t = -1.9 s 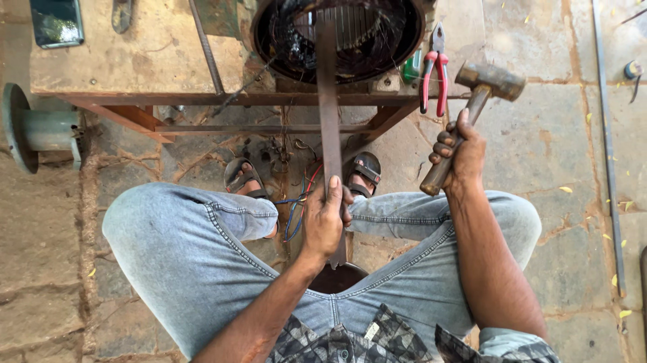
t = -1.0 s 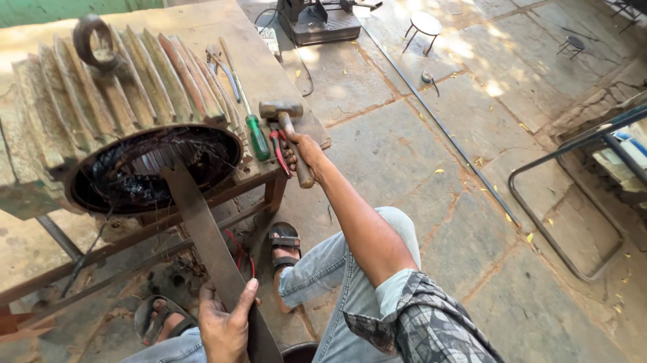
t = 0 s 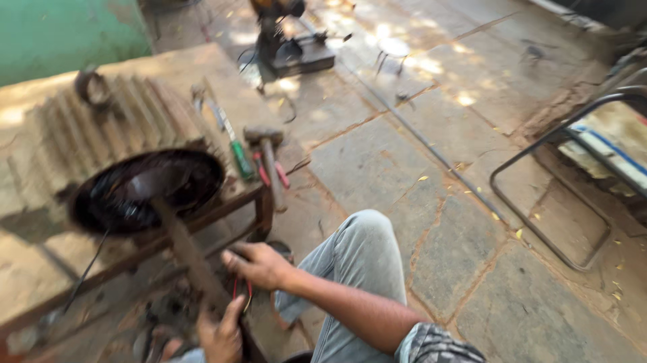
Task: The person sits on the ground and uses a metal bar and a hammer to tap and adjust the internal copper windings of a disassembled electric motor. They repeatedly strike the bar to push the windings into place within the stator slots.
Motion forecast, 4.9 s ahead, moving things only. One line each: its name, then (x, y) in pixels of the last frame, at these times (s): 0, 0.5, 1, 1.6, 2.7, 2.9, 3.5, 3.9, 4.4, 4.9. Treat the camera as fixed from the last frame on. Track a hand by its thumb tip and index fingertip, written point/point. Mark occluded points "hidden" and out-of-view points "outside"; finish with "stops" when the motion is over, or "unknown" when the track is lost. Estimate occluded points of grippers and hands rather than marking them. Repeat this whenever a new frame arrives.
flat metal bar: (202, 277) (219, 287) (219, 286) (186, 278) (183, 269) (184, 274) (192, 282) (206, 277) (209, 277) (212, 282)
left hand: (239, 296)/(227, 283) (244, 300)/(226, 280) (239, 296)/(220, 281) (204, 303)/(187, 294) (197, 289)/(199, 283) (194, 288)/(195, 283) (203, 285)/(206, 277) (218, 284)/(218, 274) (237, 300)/(227, 286) (232, 300)/(227, 286)
right hand: (229, 256)/(230, 254) (215, 261)/(199, 248) (211, 259)/(196, 251) (194, 257)/(175, 256) (181, 235)/(178, 237) (181, 241)/(174, 245) (183, 236)/(172, 245) (193, 238)/(183, 247) (193, 242)/(185, 259) (190, 244)/(183, 261)

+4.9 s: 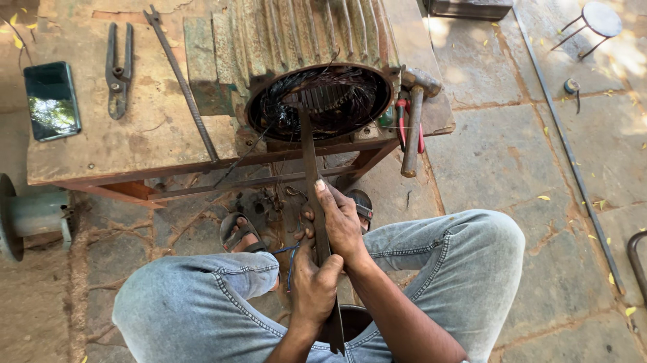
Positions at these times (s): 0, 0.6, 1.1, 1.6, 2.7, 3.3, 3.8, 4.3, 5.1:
flat metal bar: (320, 227) (315, 229) (317, 233) (336, 279) (296, 228) (292, 256) (341, 208) stops
small sledge hammer: (416, 114) (416, 114) (416, 114) (416, 114) (416, 114) (416, 114) (418, 119) (438, 105) (451, 129)
finned electric motor housing: (313, 61) (313, 61) (313, 61) (313, 61) (313, 61) (313, 61) (313, 61) (314, 53) (331, 60)
green-handled screwdriver: (386, 115) (386, 115) (386, 115) (386, 115) (386, 115) (386, 115) (386, 115) (386, 115) (466, 72)
red-handled pliers: (404, 116) (404, 116) (404, 116) (404, 116) (404, 116) (404, 116) (404, 116) (425, 108) (445, 127)
left hand: (336, 256)/(329, 237) (321, 246)/(316, 229) (327, 267)/(318, 238) (351, 296)/(331, 272) (317, 232)/(308, 225) (315, 200)/(306, 197) (312, 102)/(294, 86) (260, 74)/(238, 59) (262, 86)/(246, 66)
right hand: (321, 183)/(304, 194) (310, 182)/(302, 194) (341, 207)/(319, 207) (343, 233)/(347, 237) (335, 258)/(344, 246) (350, 233)/(358, 221) (394, 132)/(422, 112) (416, 127)/(426, 108) (473, 92)/(463, 99)

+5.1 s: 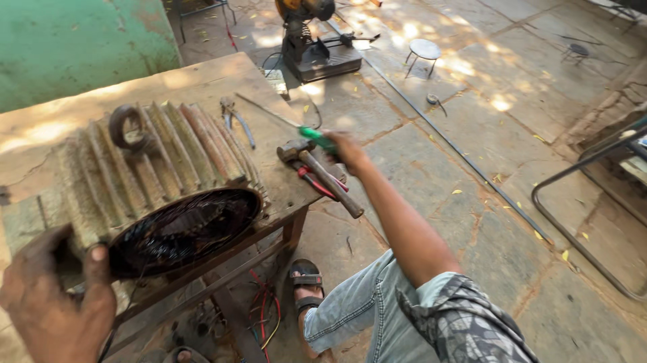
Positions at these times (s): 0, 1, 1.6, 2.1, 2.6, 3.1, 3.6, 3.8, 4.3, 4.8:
finned electric motor housing: (160, 192) (138, 200) (141, 199) (151, 195) (167, 192) (185, 184) (187, 197) (180, 199) (150, 208) (159, 209)
green-handled screwdriver: (299, 128) (304, 137) (297, 144) (300, 148) (304, 159) stops
left hand: (89, 260)/(58, 254) (75, 274)/(48, 263) (73, 271)/(45, 262) (91, 261)/(52, 252) (61, 204)/(48, 202) (91, 208)/(89, 181) (5, 245)/(9, 233) (155, 250)/(95, 260) (157, 223)/(92, 232) (81, 210)/(56, 214)
right hand: (320, 136)/(318, 142) (330, 140)/(329, 148) (314, 168)/(319, 159) (316, 151)/(326, 141) (213, 130)/(202, 122) (227, 116)/(217, 112) (263, 149)/(241, 152) (250, 156)/(230, 159) (255, 176)/(243, 178) (265, 200)/(258, 189)

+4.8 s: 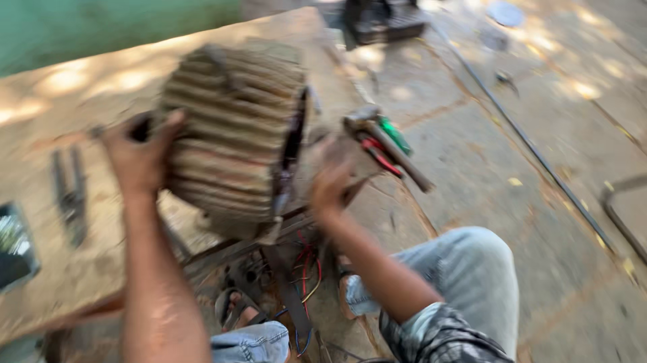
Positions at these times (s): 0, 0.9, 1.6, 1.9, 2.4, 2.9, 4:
small sledge hammer: (385, 144) (385, 144) (385, 144) (385, 144) (385, 144) hidden (335, 177)
finned electric motor housing: (235, 136) (203, 124) (216, 132) (190, 132) (218, 137) (211, 121) (215, 121)
left hand: (179, 120)/(155, 121) (134, 109)/(116, 85) (137, 110)/(156, 99) (106, 113)/(120, 100) (134, 118)/(108, 98) (151, 108)/(121, 107) (220, 145)/(184, 103)
right hand: (328, 148)/(322, 136) (319, 83)/(315, 80) (319, 86)/(312, 93) (315, 120)/(321, 105) (309, 109)/(305, 102) (320, 113)/(325, 90) (318, 176)/(313, 185)

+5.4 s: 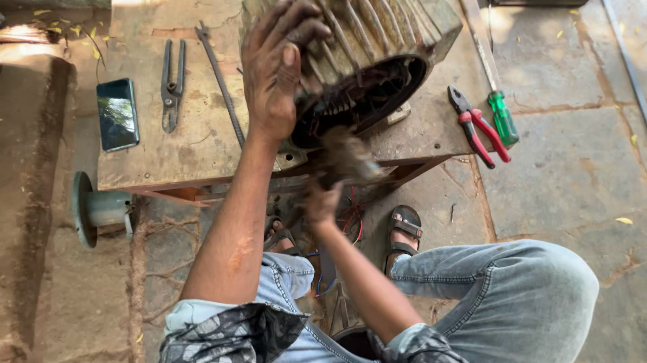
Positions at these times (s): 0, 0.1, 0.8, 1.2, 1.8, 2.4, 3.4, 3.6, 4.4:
small sledge hammer: (334, 176) (355, 178) (372, 160) (377, 158) (391, 146) (363, 170) (320, 187) (336, 186) (424, 150)
finned electric motor housing: (344, 61) (341, 65) (343, 64) (342, 55) (342, 63) (340, 67) (371, 68) (349, 80) (320, 101)
left hand: (288, 55)/(323, 34) (285, 56)/(323, 35) (290, 49)/(323, 32) (297, 43)/(322, 26) (304, 53)/(326, 46) (296, 58)/(320, 44) (294, 54)/(312, 46) (264, 59)/(290, 51) (207, 87)/(213, 64)
right hand: (317, 186)/(317, 179) (331, 182)/(331, 183) (361, 165)/(366, 170) (374, 157)/(379, 151) (368, 150)/(365, 156) (338, 172)/(334, 176) (290, 190)/(291, 198) (311, 190)/(298, 198) (403, 157)/(411, 158)

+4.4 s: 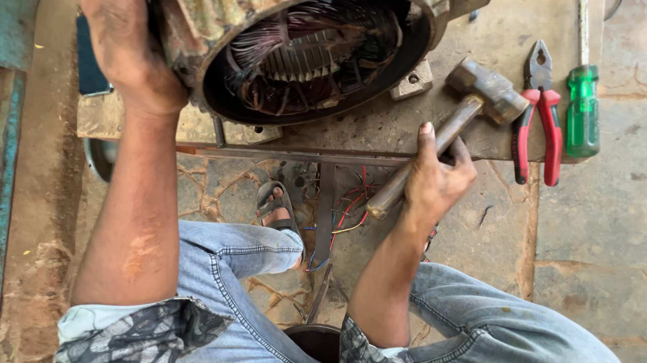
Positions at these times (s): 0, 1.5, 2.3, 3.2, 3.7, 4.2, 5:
finned electric motor housing: (303, 40) hidden (307, 36) (295, 57) (278, 75) (271, 82) (263, 74)
right hand: (424, 131)/(441, 134) (277, 130)/(298, 90) (288, 136)/(318, 92) (333, 114)/(330, 115) (337, 106)/(338, 130) (351, 112)/(342, 123) (269, 139)/(284, 95)

